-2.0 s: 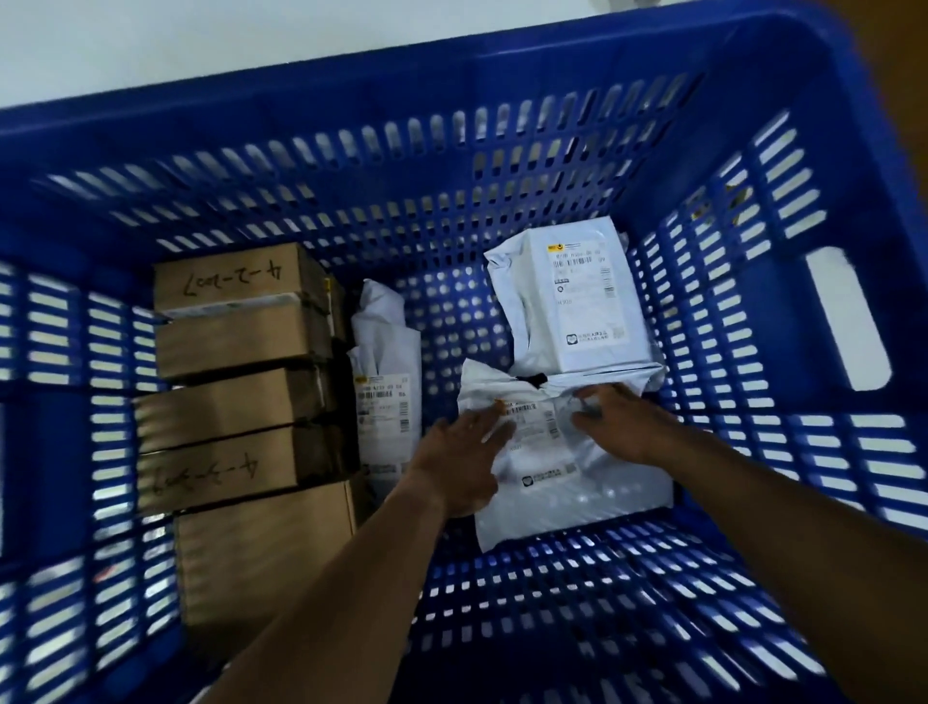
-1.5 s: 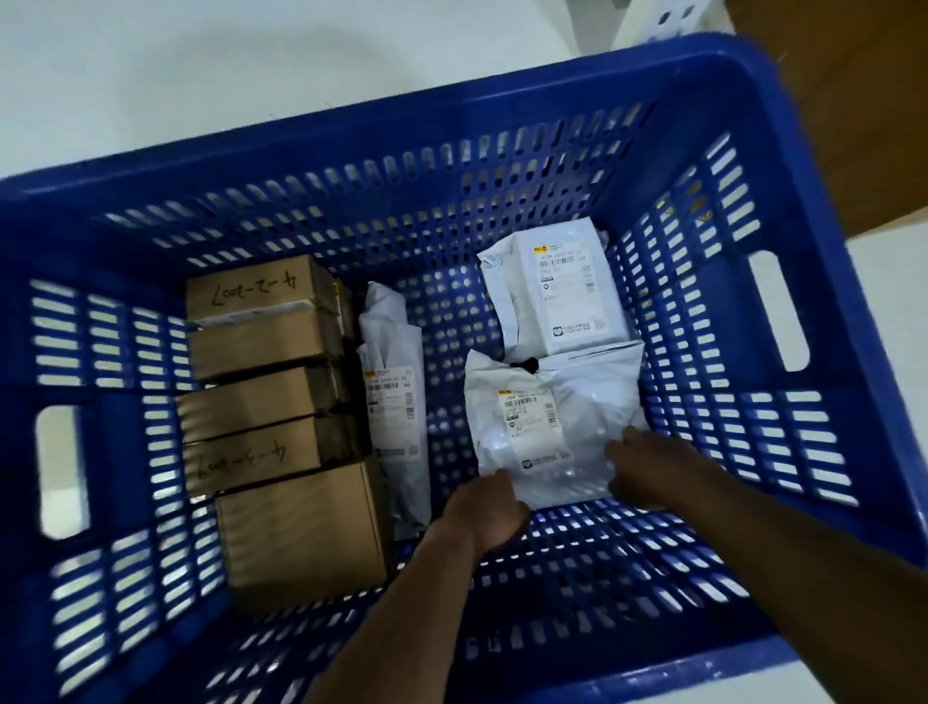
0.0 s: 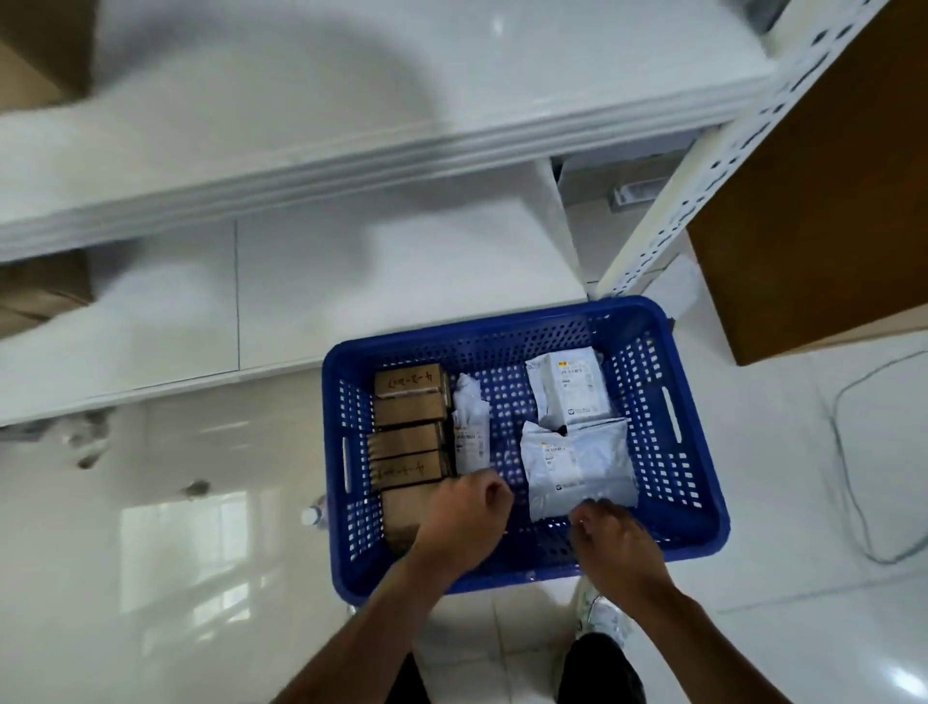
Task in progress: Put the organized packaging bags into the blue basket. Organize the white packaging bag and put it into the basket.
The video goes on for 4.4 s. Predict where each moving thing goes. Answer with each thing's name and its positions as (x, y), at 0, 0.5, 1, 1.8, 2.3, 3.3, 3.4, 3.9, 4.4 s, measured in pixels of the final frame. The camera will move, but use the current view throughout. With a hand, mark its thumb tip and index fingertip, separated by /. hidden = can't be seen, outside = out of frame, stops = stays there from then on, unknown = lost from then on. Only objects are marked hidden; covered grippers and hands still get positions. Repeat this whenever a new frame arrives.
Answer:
left hand: (506, 483)/(505, 503) (416, 390)/(435, 424) unknown
right hand: (589, 541)/(591, 555) (593, 460)/(577, 443) unknown

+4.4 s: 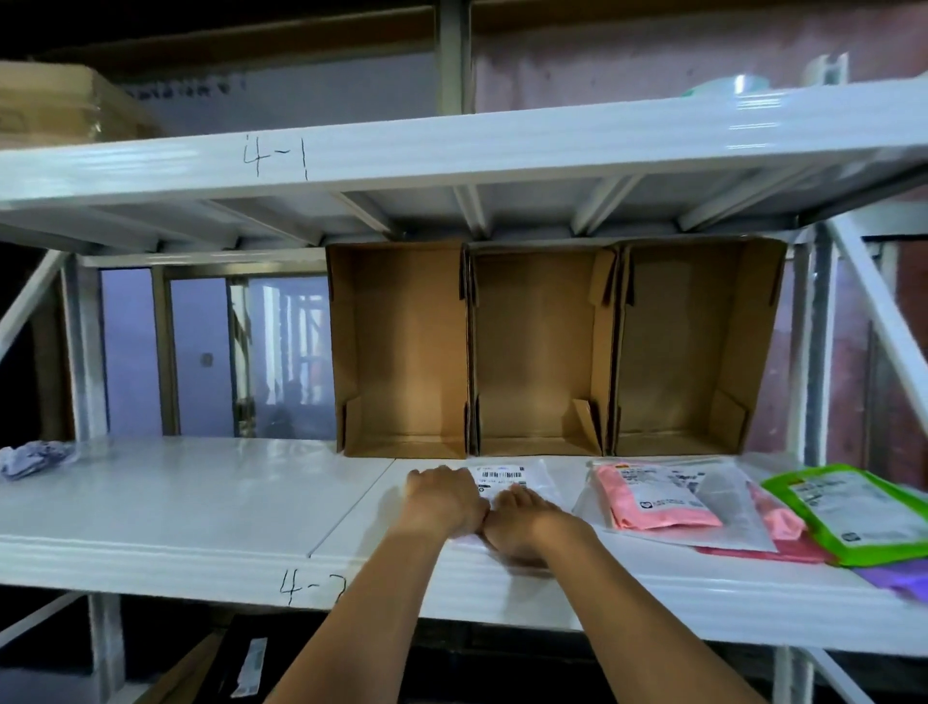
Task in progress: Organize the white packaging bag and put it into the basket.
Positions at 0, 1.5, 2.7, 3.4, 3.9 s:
white padded mailer: (500, 488) (492, 523) (493, 501) (496, 547) (522, 599)
left hand: (479, 496)/(456, 496) (488, 495)/(483, 471) (487, 511)/(475, 502) (494, 531)/(492, 524) (487, 584)/(485, 601)
right hand: (472, 514)/(497, 491) (490, 494)/(499, 471) (491, 534)/(503, 496) (520, 571)/(523, 525) (581, 615)/(562, 552)

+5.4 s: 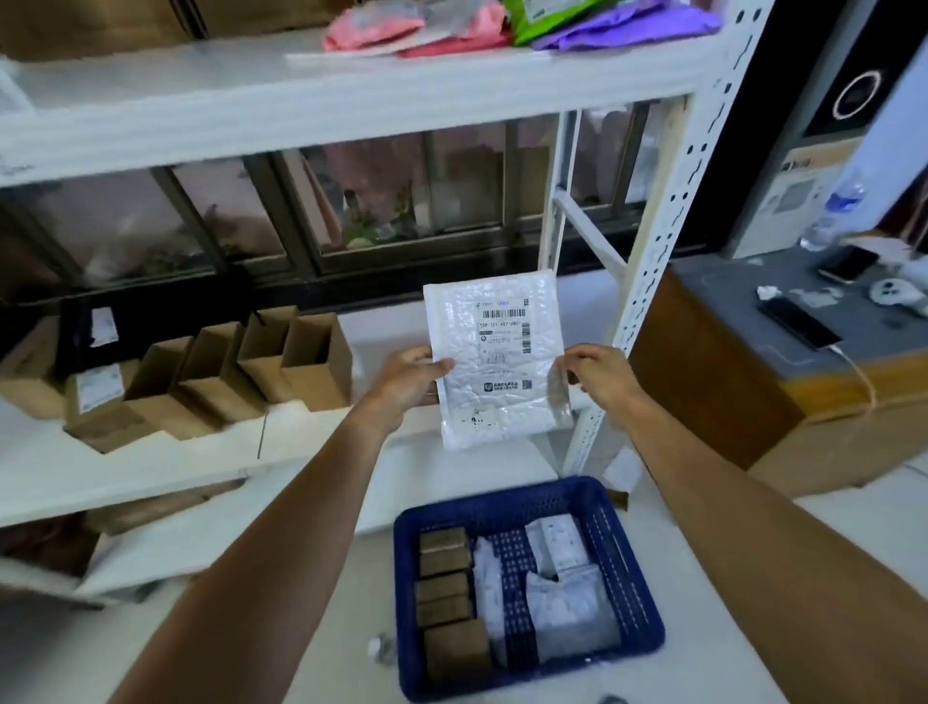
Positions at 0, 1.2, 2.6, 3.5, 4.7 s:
white padded mailer: (497, 359) (548, 560) (571, 633) (571, 645) (537, 589)
left hand: (453, 365)/(453, 359) (500, 563)/(505, 556) (543, 628)/(538, 629) (565, 670)/(551, 614) (480, 545)/(477, 540)
right hand: (569, 369)/(556, 371) (585, 536)/(579, 532) (589, 616)/(581, 599) (603, 670)/(582, 620) (505, 535)/(504, 510)

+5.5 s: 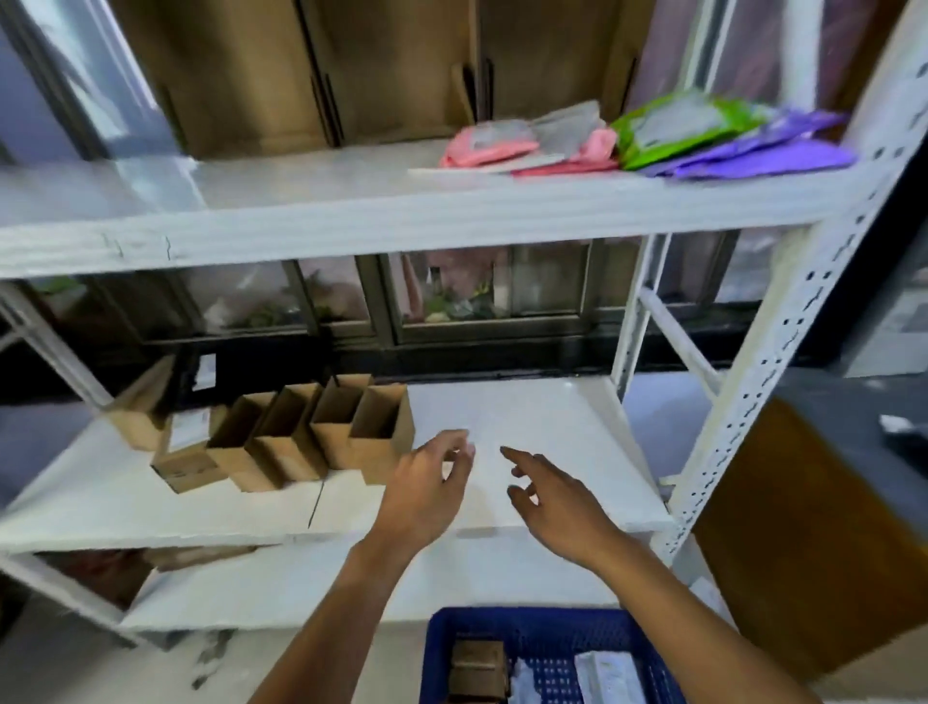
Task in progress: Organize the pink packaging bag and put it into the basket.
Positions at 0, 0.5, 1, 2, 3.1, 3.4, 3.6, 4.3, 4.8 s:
pink mailer with white label: (490, 144) (490, 144) (486, 134) (385, 182) (378, 188) (373, 185) (379, 188) (380, 201) (373, 193)
left hand: (471, 445)/(470, 430) (466, 208)/(478, 209) (448, 124)/(451, 120) (352, 155)/(365, 145) (353, 170)/(359, 153) (367, 177)/(374, 165) (340, 142)/(355, 159) (354, 175)/(356, 155) (355, 169)/(364, 156)
right hand: (510, 485)/(502, 444) (496, 285)/(478, 241) (506, 99)/(501, 84) (389, 151)/(372, 148) (351, 166)/(347, 145) (362, 166)/(379, 158) (377, 127)/(379, 90) (357, 154)/(358, 142) (349, 185)/(356, 153)

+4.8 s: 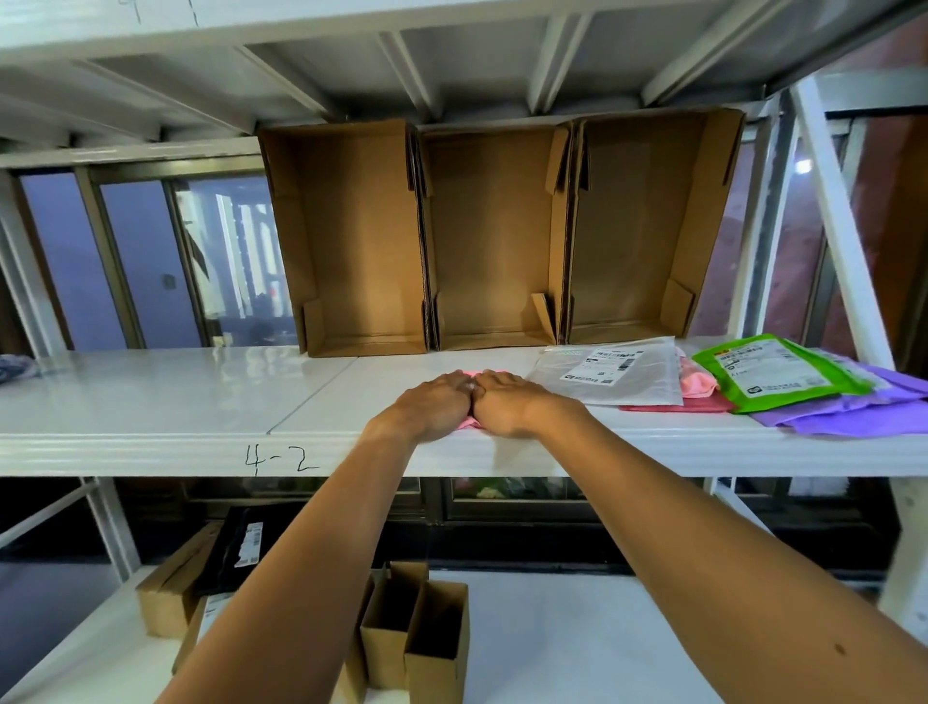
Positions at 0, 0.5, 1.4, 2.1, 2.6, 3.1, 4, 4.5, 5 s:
pink mailer with white label: (471, 402) (480, 386) (475, 387) (478, 400) (479, 393) (490, 427) (717, 673) outside outside
left hand: (471, 393)/(473, 376) (475, 385)/(480, 371) (489, 394)/(472, 369) (474, 388)/(467, 383) (469, 401)/(460, 401) (459, 407)/(434, 410) (643, 624)/(647, 618) outside outside
right hand: (466, 407)/(468, 375) (477, 406)/(481, 373) (504, 365)/(492, 392) (479, 409)/(478, 384) (483, 392)/(490, 376) (516, 412)/(498, 401) (712, 610)/(695, 594) outside outside

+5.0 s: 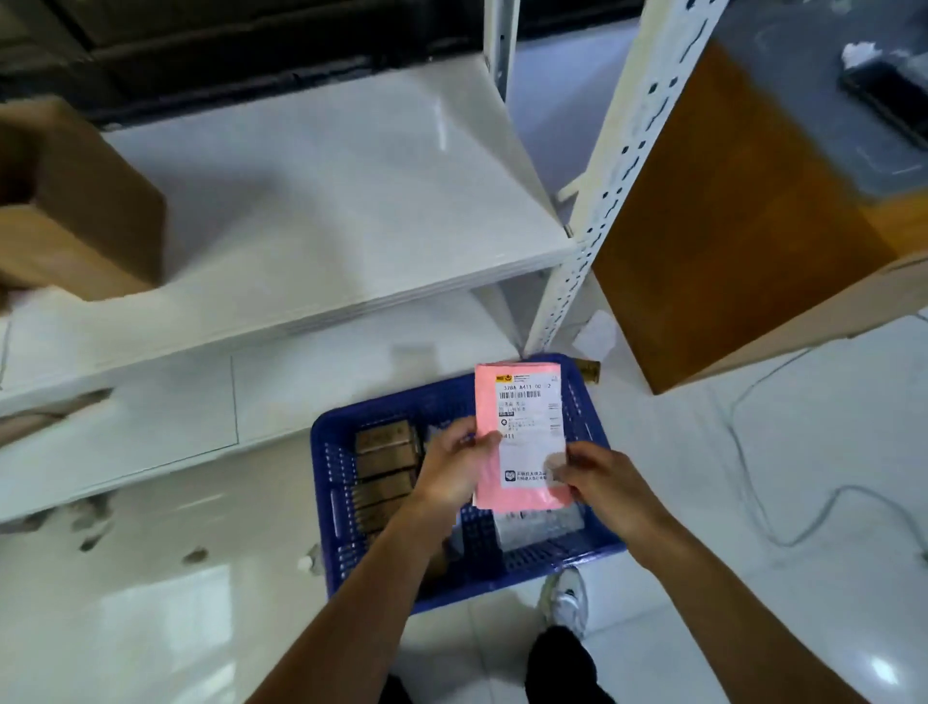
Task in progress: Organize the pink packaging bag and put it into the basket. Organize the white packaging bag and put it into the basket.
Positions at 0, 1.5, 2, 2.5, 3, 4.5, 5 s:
pink mailer with white label: (521, 435) (540, 414) (521, 445) (521, 445) (521, 445) hidden hidden
left hand: (497, 440)/(502, 432) (522, 436)/(515, 430) (490, 432)/(496, 426) (450, 409)/(456, 397) (351, 220)/(378, 239) unknown
right hand: (552, 470)/(544, 463) (543, 439)/(541, 432) (545, 429)/(549, 420) (508, 401)/(502, 385) (394, 199)/(376, 159) unknown

